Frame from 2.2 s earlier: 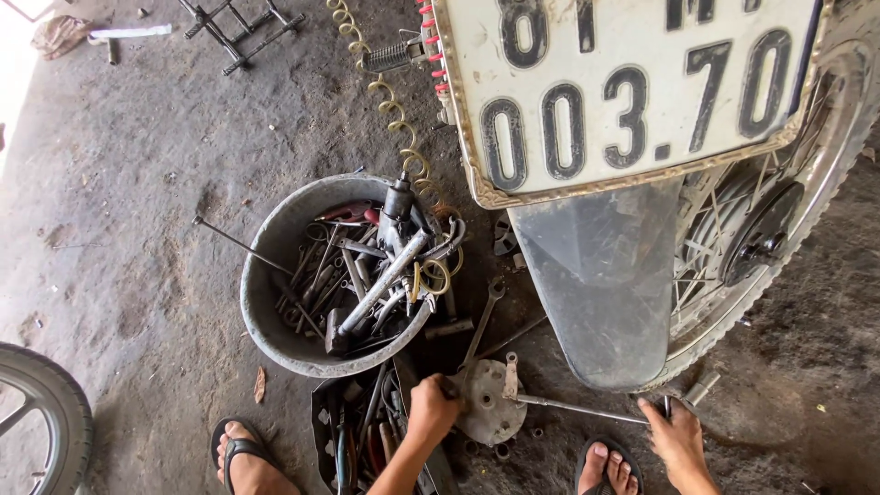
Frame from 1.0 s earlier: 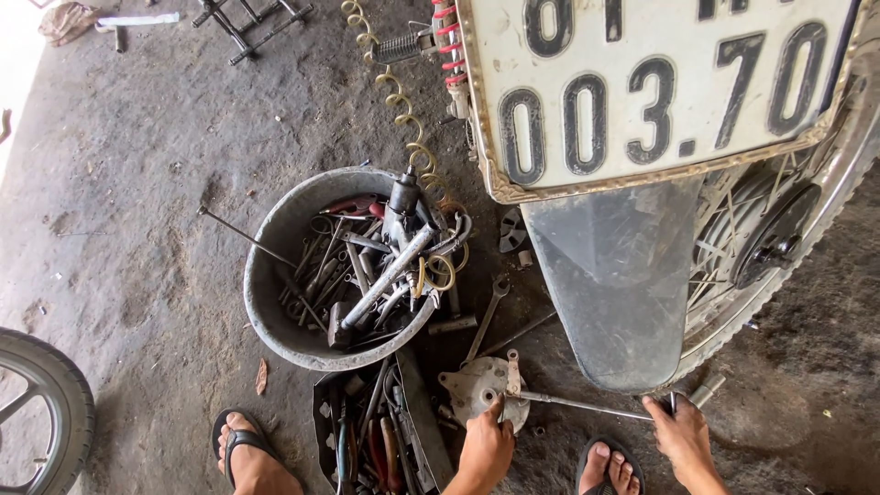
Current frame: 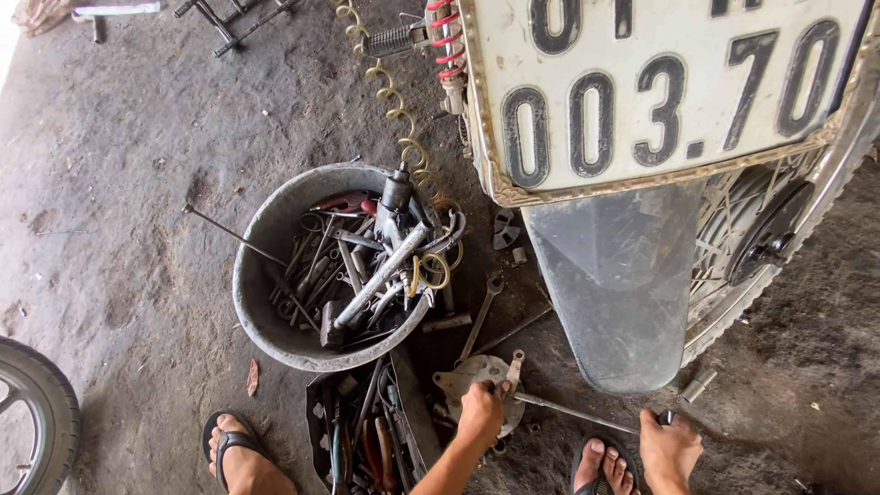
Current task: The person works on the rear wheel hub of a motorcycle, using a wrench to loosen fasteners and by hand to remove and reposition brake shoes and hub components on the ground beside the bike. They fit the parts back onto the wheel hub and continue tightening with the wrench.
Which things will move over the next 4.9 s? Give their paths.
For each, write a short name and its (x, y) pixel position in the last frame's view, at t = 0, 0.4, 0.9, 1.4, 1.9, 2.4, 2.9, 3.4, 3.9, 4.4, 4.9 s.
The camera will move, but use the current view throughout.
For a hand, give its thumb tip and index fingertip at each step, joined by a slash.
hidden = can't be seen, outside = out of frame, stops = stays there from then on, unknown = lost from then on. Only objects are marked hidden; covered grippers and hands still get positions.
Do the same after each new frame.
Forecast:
T-handle socket wrench: (583, 415) (579, 419) (584, 410) (576, 413) (586, 410) (586, 428) (571, 438) (578, 421) (581, 421) (583, 421) (588, 430)
left hand: (501, 381)/(499, 387) (502, 380)/(499, 390) (500, 371)/(489, 392) (505, 372)/(494, 393) (509, 379)/(496, 405) (494, 394)/(485, 389) (494, 395)/(494, 378) stops
right hand: (646, 411)/(660, 425) (644, 419)/(653, 432) (641, 395)/(650, 408) (662, 434)/(622, 411) (632, 431)/(656, 422) (651, 467)/(632, 449) (619, 464)/(624, 481) (639, 431)/(667, 431) unknown

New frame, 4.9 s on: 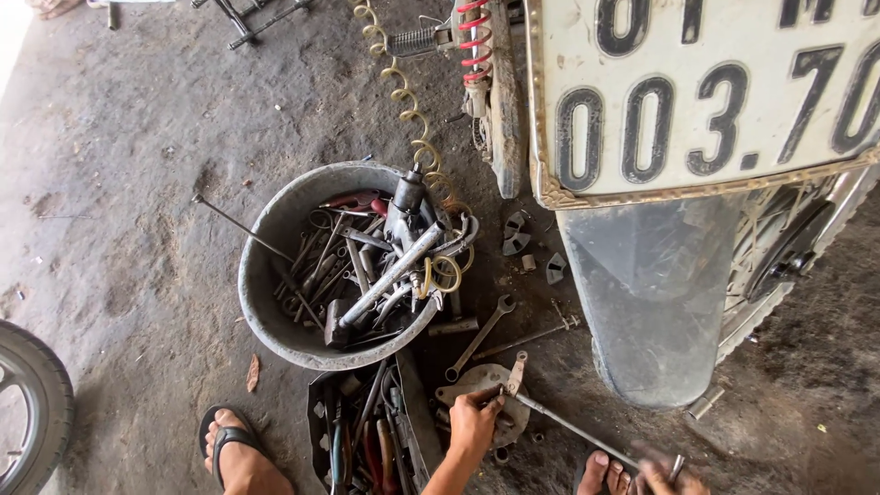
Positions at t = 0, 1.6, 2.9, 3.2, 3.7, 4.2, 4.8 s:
right hand: (633, 462)/(662, 432) outside/(632, 458) (627, 458)/(611, 469) (614, 459)/(615, 446) (622, 479)/(619, 462) (610, 467)/(609, 463) (600, 462)/(604, 458)

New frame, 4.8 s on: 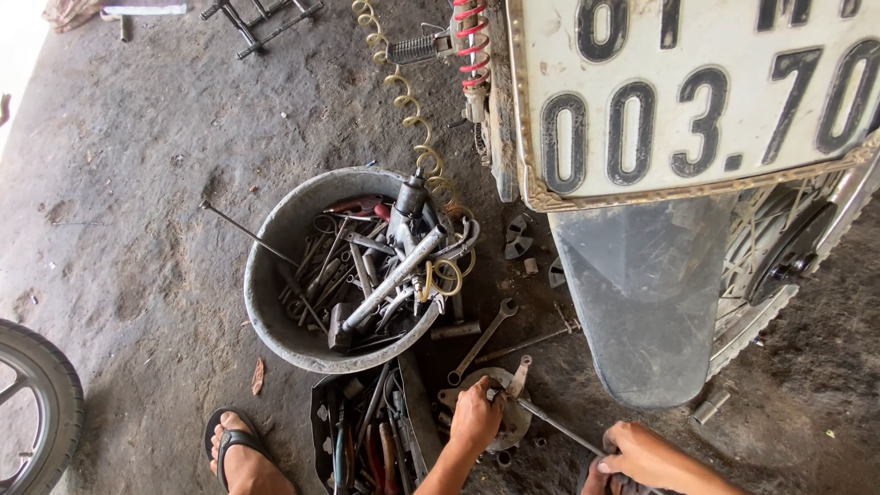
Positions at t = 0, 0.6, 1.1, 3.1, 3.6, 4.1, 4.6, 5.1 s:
T-handle socket wrench: (577, 439) (575, 445) (570, 446) hidden hidden (548, 392) (541, 366) (539, 368)
round metal brake plate with lever: (492, 407) (490, 406) (490, 406) (492, 415) (488, 418) (510, 362) stops
small steel spanner: (492, 395) (545, 406) hidden (543, 364) stops
left hand: (505, 395)/(496, 383) (542, 404)/(535, 399) (519, 382)/(552, 371) (516, 413)/(487, 362) (508, 386)/(494, 378) (462, 347)/(462, 364) (463, 351)/(477, 355) (464, 356)/(474, 367)

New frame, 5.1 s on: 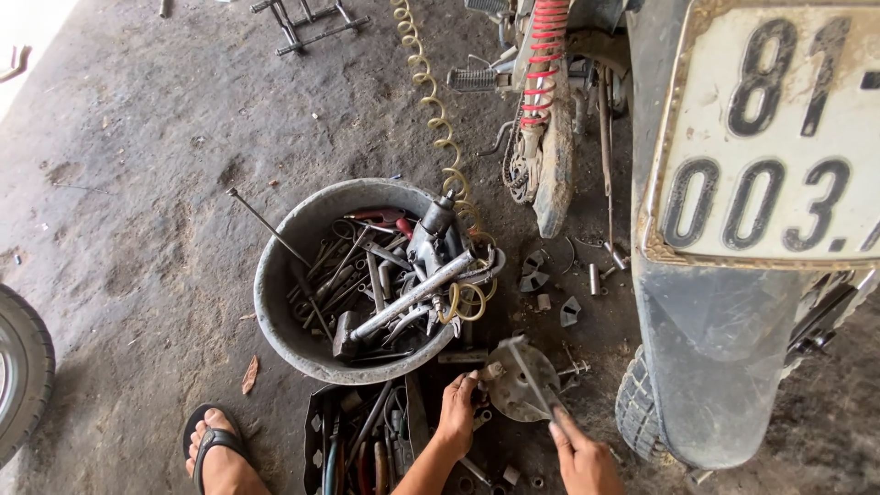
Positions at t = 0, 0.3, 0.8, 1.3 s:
T-handle socket wrench: (540, 393) (544, 397) (541, 414) (547, 437)
left hand: (474, 373)/(481, 385) (472, 381)/(481, 392) (474, 389)/(486, 386) (474, 394)/(487, 389)
right hand: (552, 437)/(552, 424) (556, 441)/(559, 423) (551, 449)/(553, 430) (547, 455)/(547, 429)

